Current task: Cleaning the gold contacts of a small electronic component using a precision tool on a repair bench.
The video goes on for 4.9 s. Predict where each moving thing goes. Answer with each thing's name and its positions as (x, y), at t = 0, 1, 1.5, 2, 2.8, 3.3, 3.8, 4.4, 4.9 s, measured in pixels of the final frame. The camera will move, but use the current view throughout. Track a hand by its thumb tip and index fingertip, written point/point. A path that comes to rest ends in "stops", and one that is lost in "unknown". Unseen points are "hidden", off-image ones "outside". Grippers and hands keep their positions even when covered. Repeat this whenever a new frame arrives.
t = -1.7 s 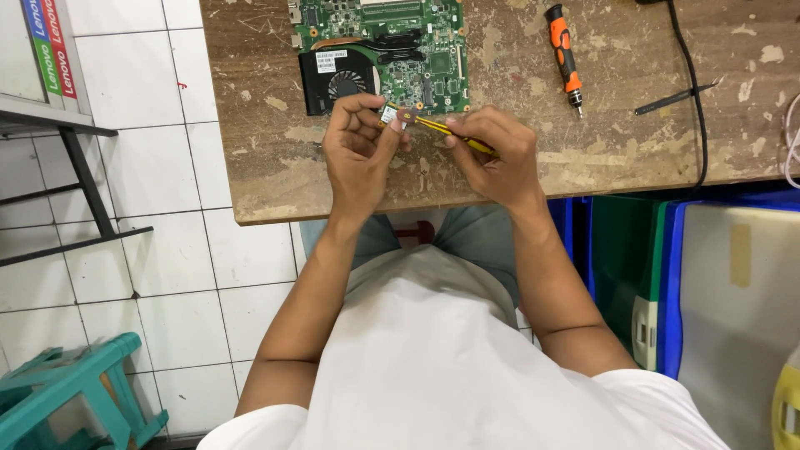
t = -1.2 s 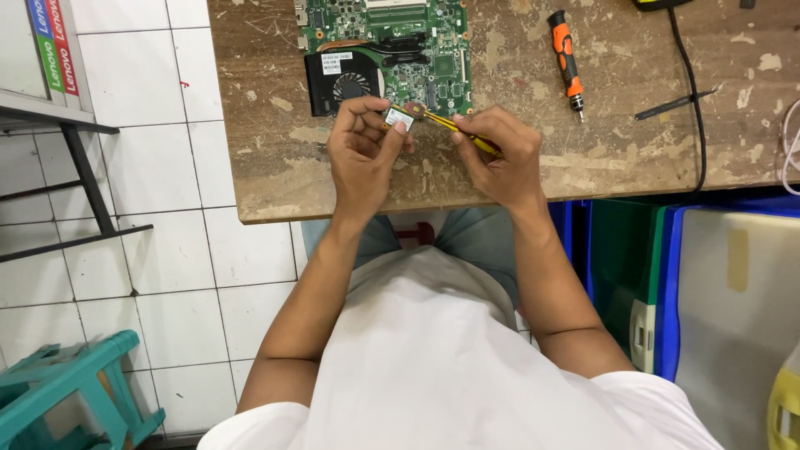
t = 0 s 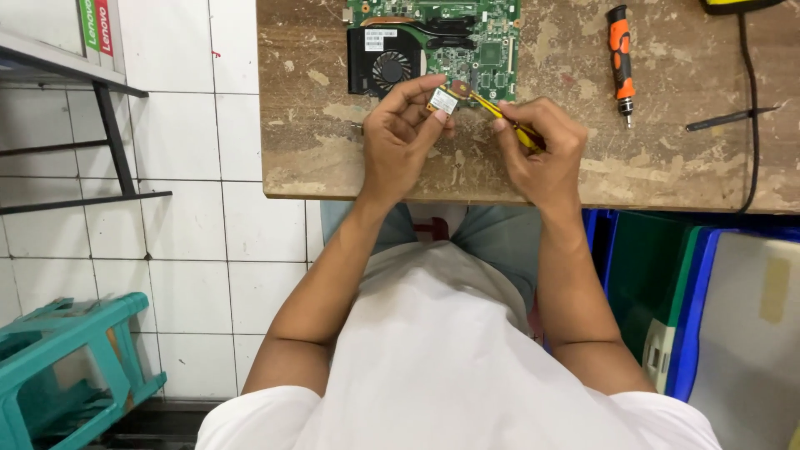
small yellow-handled brush: (500, 115) (496, 119) (498, 115) (496, 121) (495, 123) (500, 115) (501, 113) (516, 99) (517, 93)
right hand: (495, 117)/(499, 114) (492, 124)/(491, 113) (494, 119)/(494, 108) (490, 123)/(489, 112) (488, 126)/(491, 117) (496, 119)/(495, 108) (499, 115)/(499, 108) (508, 105)/(515, 99) (514, 99)/(518, 92)

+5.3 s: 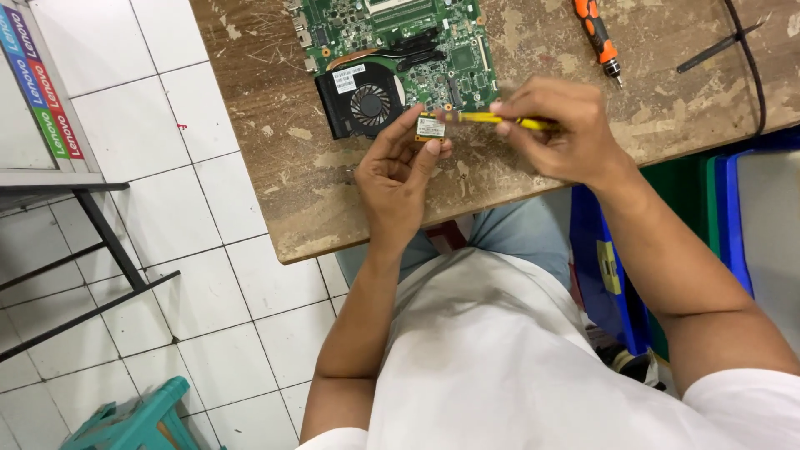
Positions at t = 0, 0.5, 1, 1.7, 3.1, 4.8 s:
small wireless card with white label: (431, 126) (434, 130) (433, 125) (442, 126) (467, 123) (488, 119)
small yellow-handled brush: (498, 119) (513, 89) (493, 114) (495, 117) (501, 130) (499, 115)
left hand: (439, 144)/(418, 107) (441, 146)/(423, 111) (434, 138)/(422, 109) (444, 141)/(430, 107) (461, 140)/(452, 107) unknown
right hand: (492, 129)/(497, 118) (510, 91)/(516, 90) (488, 114)/(485, 109) (491, 117)/(484, 112) (491, 138)/(489, 121) (493, 136)/(487, 109)

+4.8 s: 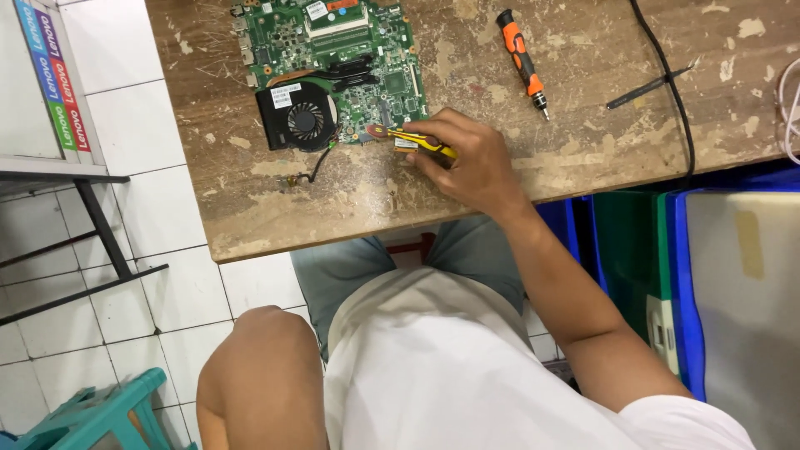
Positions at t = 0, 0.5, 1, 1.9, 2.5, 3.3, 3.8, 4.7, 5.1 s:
small wireless card with white label: (406, 141) (408, 140) (408, 138) (374, 151) (382, 159) (372, 152) stops
small yellow-handled brush: (416, 139) (419, 140) (422, 138) (437, 144) (430, 135) (426, 152) (426, 136) (424, 144) (417, 154)
right hand: (412, 158)/(403, 132) (413, 154)/(406, 128) (408, 152)/(406, 120) (430, 142)/(418, 137) (425, 135)/(424, 137) (421, 145)/(420, 145) (422, 134)/(424, 137) (420, 140)/(421, 139) (413, 151)/(413, 148)

